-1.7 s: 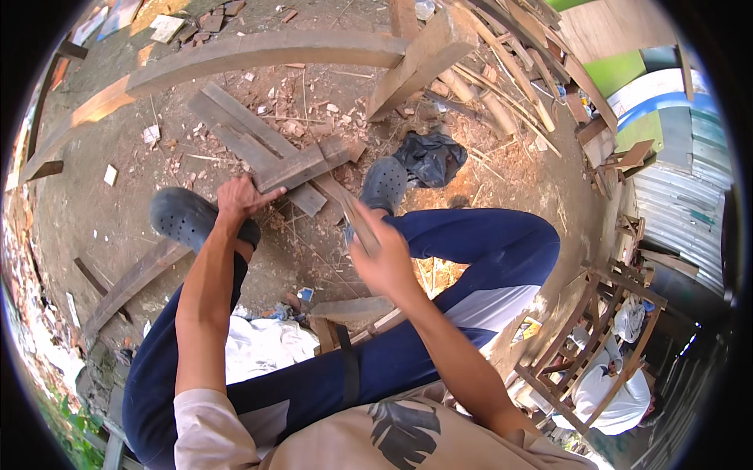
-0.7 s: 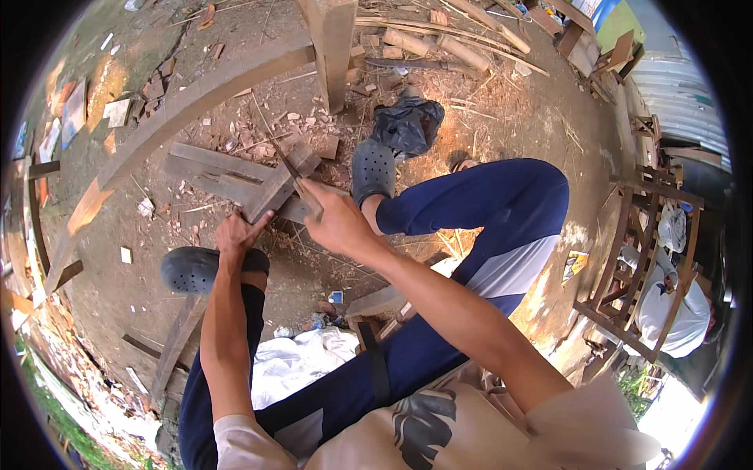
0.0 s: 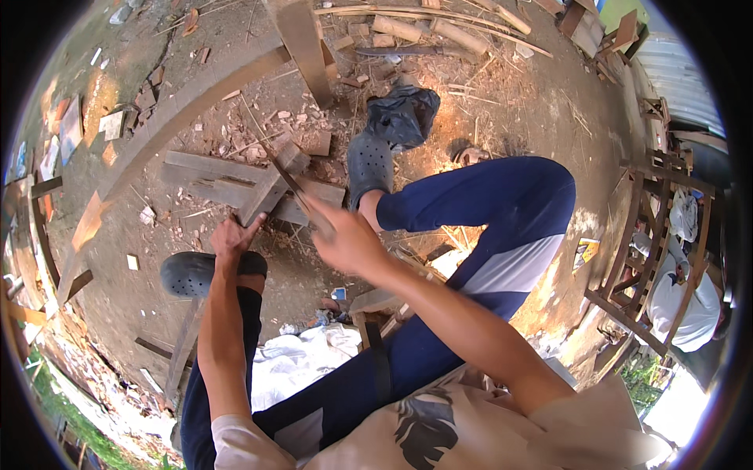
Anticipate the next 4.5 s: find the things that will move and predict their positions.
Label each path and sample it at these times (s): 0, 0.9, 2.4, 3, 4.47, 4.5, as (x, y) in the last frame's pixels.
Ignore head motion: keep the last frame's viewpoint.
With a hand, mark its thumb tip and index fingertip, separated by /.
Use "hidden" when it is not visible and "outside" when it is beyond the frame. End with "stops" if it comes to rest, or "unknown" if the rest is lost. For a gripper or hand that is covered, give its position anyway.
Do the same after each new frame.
hand saw with wooden handle: (294, 188) (308, 204) (310, 205) (303, 186) (288, 188) (289, 181)
left hand: (265, 219)/(235, 222) (271, 220)/(238, 221) (275, 215)/(242, 221) (280, 212)/(245, 216) stops
right hand: (326, 255)/(318, 207) (330, 243)/(323, 199) (351, 244)/(329, 204) (345, 218)/(327, 188) (341, 230)/(330, 194) (335, 221)/(323, 183)

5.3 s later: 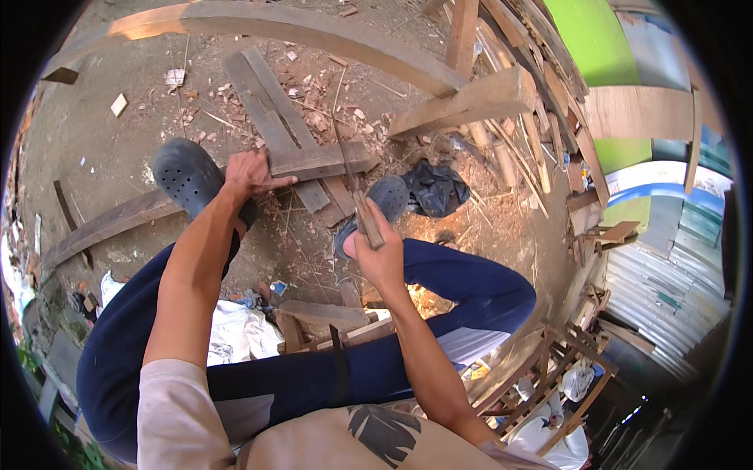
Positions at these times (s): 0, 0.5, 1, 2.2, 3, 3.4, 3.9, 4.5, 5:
hand saw with wooden handle: (354, 186) (370, 241) (357, 196) (448, 283) (408, 237) (375, 231) (362, 212) (353, 188) (352, 178)
long wooden beam: (209, 189) (208, 182) (208, 183) (196, 182) (181, 199) (183, 192) (196, 190) (207, 181) (200, 183)
left hand: (296, 186)/(258, 169) (287, 182)/(249, 167) (288, 179)/(251, 163) (283, 172)/(251, 144) (326, 133)/(308, 135) (283, 144)/(258, 153) (277, 146)/(258, 161) (276, 146)/(256, 157) (271, 139)/(251, 151)
right hand: (365, 236)/(370, 204) (372, 288)/(381, 244) (364, 242)/(374, 199) (443, 342)/(468, 300) (417, 301)/(427, 270) (387, 296)/(399, 260) (368, 250)/(374, 218) (356, 232)/(366, 195) (348, 231)/(363, 194)

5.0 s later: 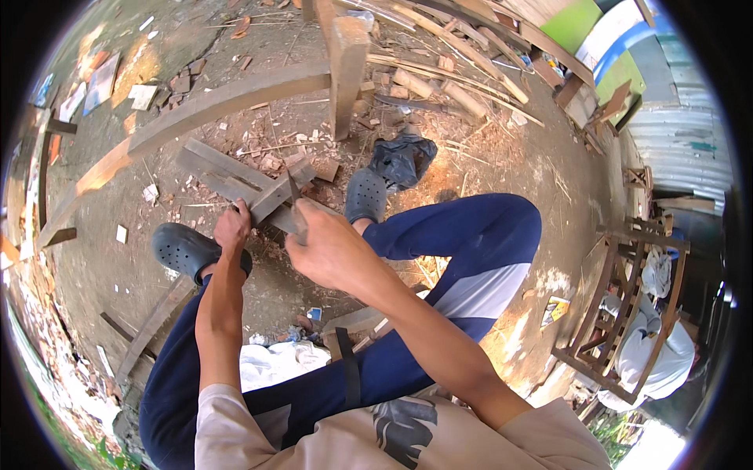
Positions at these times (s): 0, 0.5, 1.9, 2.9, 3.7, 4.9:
hand saw with wooden handle: (294, 197) (433, 243) (440, 149) (424, 163) (424, 163) hidden
long wooden beam: (208, 261) (201, 256) (203, 254) (211, 244) (200, 259) (184, 338)
machete: (409, 103) (409, 103) (409, 103) (408, 115) (433, 124) (271, 189)
left hand: (242, 199)/(236, 216) (240, 194)/(223, 193) (288, 203)/(266, 173) (309, 216)/(266, 179) (302, 194)/(276, 181) (312, 260)/(272, 237)
right hand: (297, 242)/(300, 205) (455, 299)/(462, 259) (463, 159)/(465, 154) (443, 128)/(448, 112) (462, 144)/(464, 137) (329, 263)/(317, 207)

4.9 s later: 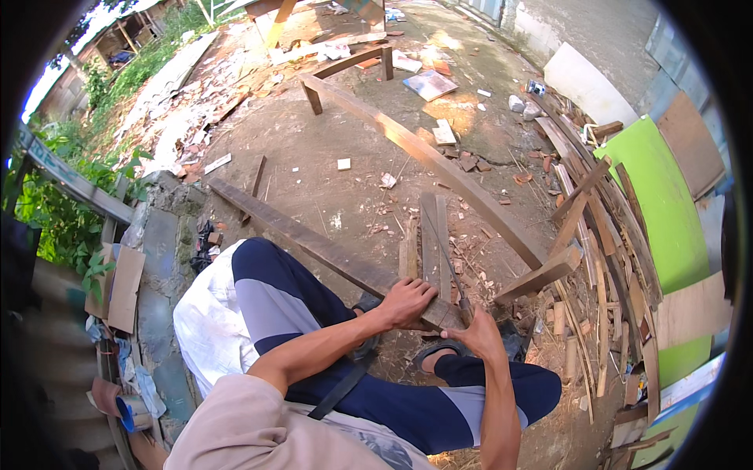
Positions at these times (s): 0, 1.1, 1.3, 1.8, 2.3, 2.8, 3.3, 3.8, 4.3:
long wooden beam: (324, 249) (323, 263) (328, 255) (369, 169) (477, 213) (498, 223) (508, 214) (489, 230) (476, 209)
machete: (454, 276) (438, 272) (473, 263) (500, 287) (562, 354) (574, 309) (591, 235) (580, 306) (560, 264)
left hand: (426, 328)/(432, 293) (329, 248)/(345, 251) (337, 247)/(353, 249) (391, 184)/(405, 189) (490, 217)/(498, 228) (504, 221)/(513, 236) (513, 195)/(522, 206) (500, 229)/(505, 239) (480, 208)/(490, 220)
right hand: (441, 337)/(468, 311) (443, 350)/(459, 322) (454, 352)/(469, 327) (453, 379)/(481, 354) (467, 406)/(498, 399) (486, 363)/(518, 366) (507, 322)/(543, 320) (483, 355)/(513, 354) (467, 337)/(506, 332)

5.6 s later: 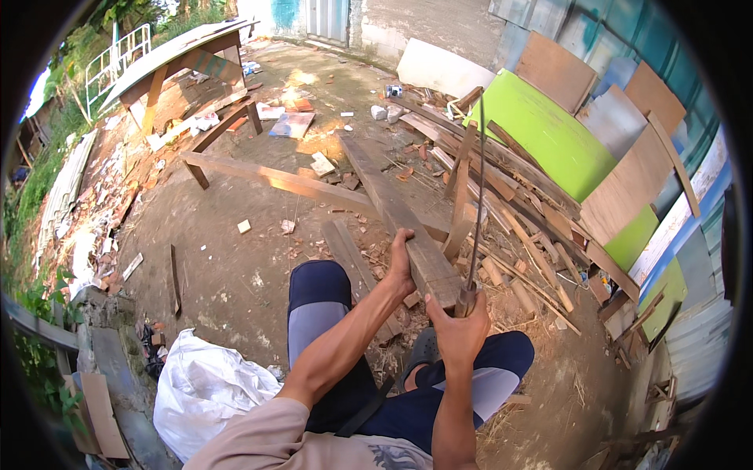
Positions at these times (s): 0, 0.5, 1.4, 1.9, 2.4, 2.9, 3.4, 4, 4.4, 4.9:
long wooden beam: (388, 206) (402, 191) (400, 211) (343, 205) (348, 212) (355, 212) (372, 213) (376, 214) (373, 211) (369, 207)
machete: (480, 206) (485, 170) (541, 227) (448, 192) (447, 216) (465, 234) (485, 245) (423, 278) (411, 266) (400, 261)
left hand: (414, 231)/(431, 240) (418, 196)/(439, 202) (397, 198)/(417, 207) (329, 202)/(353, 207) (348, 215)/(364, 224) (339, 227)/(379, 234) (369, 219)/(393, 236) (377, 212)/(395, 222) (372, 205)/(395, 213) (369, 201)/(388, 215)
right hand: (430, 298)/(457, 294) (439, 251)/(471, 249) (443, 282)/(467, 280) (371, 291)/(395, 275) (374, 305)/(395, 291) (389, 302)/(409, 295) (406, 302)/(421, 299) (386, 352)/(399, 356) (381, 341)/(392, 347) (375, 334)/(389, 341)

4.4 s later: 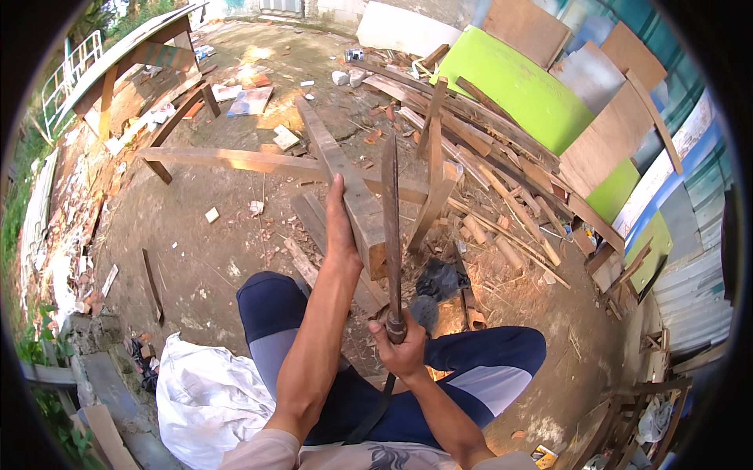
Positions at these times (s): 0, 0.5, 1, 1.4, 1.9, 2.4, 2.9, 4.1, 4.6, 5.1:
long wooden beam: (342, 179) (338, 175) (338, 177) (335, 191) (339, 197) (344, 201) (340, 204) stops
machete: (392, 235) (379, 231) (373, 235) (374, 280) (379, 276) (385, 277) (367, 289) (343, 296) (399, 289) (413, 303)
left hand: (341, 172)/(367, 178) (337, 168)/(361, 182) (334, 172)/(361, 190) (336, 209)/(358, 215) (346, 210)/(370, 222) (349, 231)/(382, 249) (352, 322)/(383, 310) (348, 327)/(322, 331) (375, 321)/(351, 319) (392, 323)/(368, 323)
right hand: (370, 322)/(383, 326) (363, 315)/(379, 320) (362, 310)/(375, 318) (366, 327)/(377, 337) (364, 331)/(372, 337) (355, 337)/(360, 344) (363, 345)/(365, 335) (395, 317)/(393, 321) (511, 274)/(506, 276) (458, 355)/(460, 357)

